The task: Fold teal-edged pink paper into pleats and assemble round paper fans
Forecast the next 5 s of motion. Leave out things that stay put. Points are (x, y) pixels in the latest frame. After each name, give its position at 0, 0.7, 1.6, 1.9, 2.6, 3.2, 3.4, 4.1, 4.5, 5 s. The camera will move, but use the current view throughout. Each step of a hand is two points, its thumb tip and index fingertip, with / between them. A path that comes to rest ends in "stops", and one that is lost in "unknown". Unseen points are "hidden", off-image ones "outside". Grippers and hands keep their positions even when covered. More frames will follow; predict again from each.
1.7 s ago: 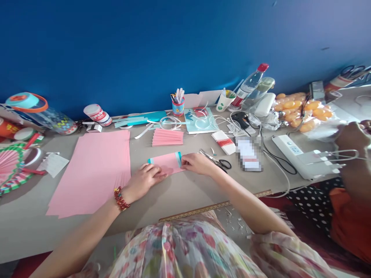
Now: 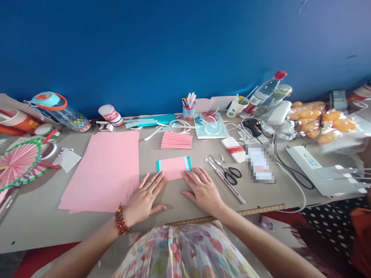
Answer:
left hand: (168, 207)/(169, 178) (167, 207)/(168, 178) (167, 201)/(167, 177) (166, 195)/(168, 172) (152, 180)/(151, 168) (162, 175)/(171, 168) (165, 176)/(171, 171) (159, 181)/(161, 179) (159, 177)/(159, 179) (159, 178)/(158, 179)
right hand: (184, 191)/(182, 173) (181, 200)/(184, 174) (174, 191)/(173, 176) (173, 192)/(173, 175) (173, 180)/(172, 177) (179, 176)/(185, 162) (179, 175)/(175, 172) (178, 180)/(176, 180) (173, 177)/(175, 177) (185, 176)/(186, 175)

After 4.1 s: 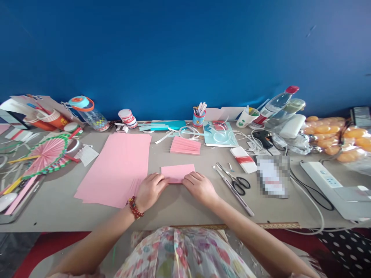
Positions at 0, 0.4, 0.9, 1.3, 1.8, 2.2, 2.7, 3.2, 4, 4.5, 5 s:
left hand: (167, 182)/(169, 181) (167, 178)/(167, 180) (167, 180)/(166, 181) (166, 179)/(167, 180) (167, 175)/(165, 178) stops
right hand: (185, 183)/(183, 184) (181, 180)/(182, 181) (192, 181)/(193, 179) (178, 181)/(180, 179) (179, 175)/(181, 175) (179, 173)/(180, 173) (179, 172)/(181, 172) (179, 171)/(182, 170) (179, 171)/(183, 171) (179, 171)/(183, 171) (191, 171)/(192, 172)

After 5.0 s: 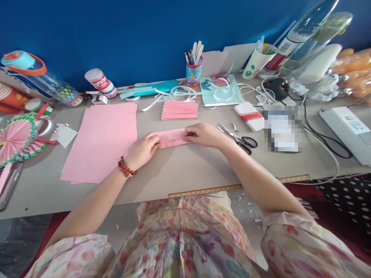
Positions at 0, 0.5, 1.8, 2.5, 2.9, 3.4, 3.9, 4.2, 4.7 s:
left hand: (161, 143)/(159, 146) (161, 143)/(159, 146) (161, 151)/(165, 148) (166, 183)/(164, 149) (161, 156)/(164, 146) (175, 155)/(174, 137) (165, 144)/(167, 142) (163, 149)/(165, 150) (166, 153)/(166, 156)
right hand: (188, 137)/(189, 139) (187, 139)/(192, 139) (188, 144)/(184, 145) (193, 168)/(186, 146) (183, 144)/(182, 144) (171, 152)/(169, 151) (182, 150)/(176, 140) (186, 147)/(183, 148) (186, 150)/(184, 152)

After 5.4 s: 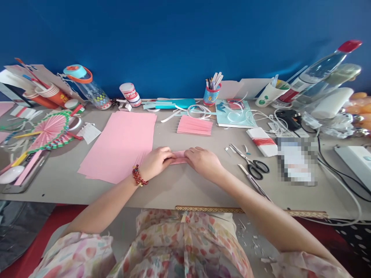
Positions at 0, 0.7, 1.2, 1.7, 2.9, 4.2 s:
teal-edged pink paper: (180, 157) (179, 156) (179, 157) (181, 156) (187, 156) (188, 155)
right hand: (186, 159)/(189, 159) (185, 156)/(189, 156) (184, 157)/(188, 156) (192, 155)/(192, 156) (205, 158)/(206, 159) (205, 157)/(203, 161)

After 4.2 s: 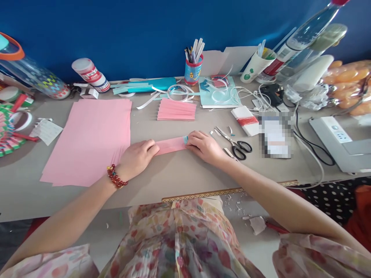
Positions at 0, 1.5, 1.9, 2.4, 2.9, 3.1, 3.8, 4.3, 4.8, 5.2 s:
teal-edged pink paper: (171, 144) (170, 141) (173, 140) (168, 150) (168, 151) (168, 153) (169, 155) (171, 154) stops
left hand: (153, 151)/(155, 154) (165, 156)/(165, 140) (156, 149)/(164, 143) (158, 153)/(159, 156) (161, 155)/(161, 156) (163, 157)/(165, 155) (165, 157)/(168, 157) (158, 156)/(162, 159) (159, 156)/(163, 158) (166, 155)/(171, 156)
right hand: (189, 144)/(187, 148) (160, 154)/(161, 150) (174, 153)/(174, 133) (180, 152)/(175, 152) (178, 154)/(174, 153) (176, 155)/(172, 154) (176, 156)/(173, 158) (180, 157)/(178, 152) (181, 155)/(179, 156) (178, 155)/(177, 157)

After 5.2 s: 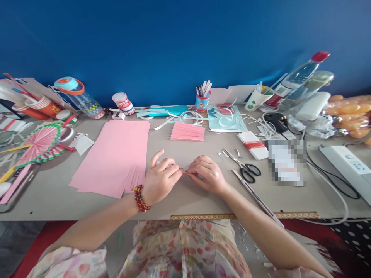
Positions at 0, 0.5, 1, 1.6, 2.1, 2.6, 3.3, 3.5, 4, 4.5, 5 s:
teal-edged pink paper: (184, 171) (185, 170) (186, 167) (176, 163) (177, 162) (179, 161) (175, 160) (175, 163) (175, 162) stops
left hand: (178, 172)/(182, 172) (176, 169)/(181, 172) (178, 169)/(180, 165) (171, 163)/(173, 160) (172, 162)/(173, 162) (172, 161)/(175, 162) (163, 164)/(167, 165) (164, 171)/(166, 171) (164, 163)/(165, 165) (165, 161)/(164, 163) (164, 159)/(163, 161)
right hand: (189, 173)/(188, 174) (193, 172)/(193, 174) (198, 170)/(196, 172) (184, 163)/(181, 163) (187, 162)/(184, 162) (188, 162)/(185, 162) (189, 162)/(185, 162) (189, 166)/(187, 169) (187, 159)/(186, 161) (184, 158)/(185, 159) (184, 158)/(186, 161)

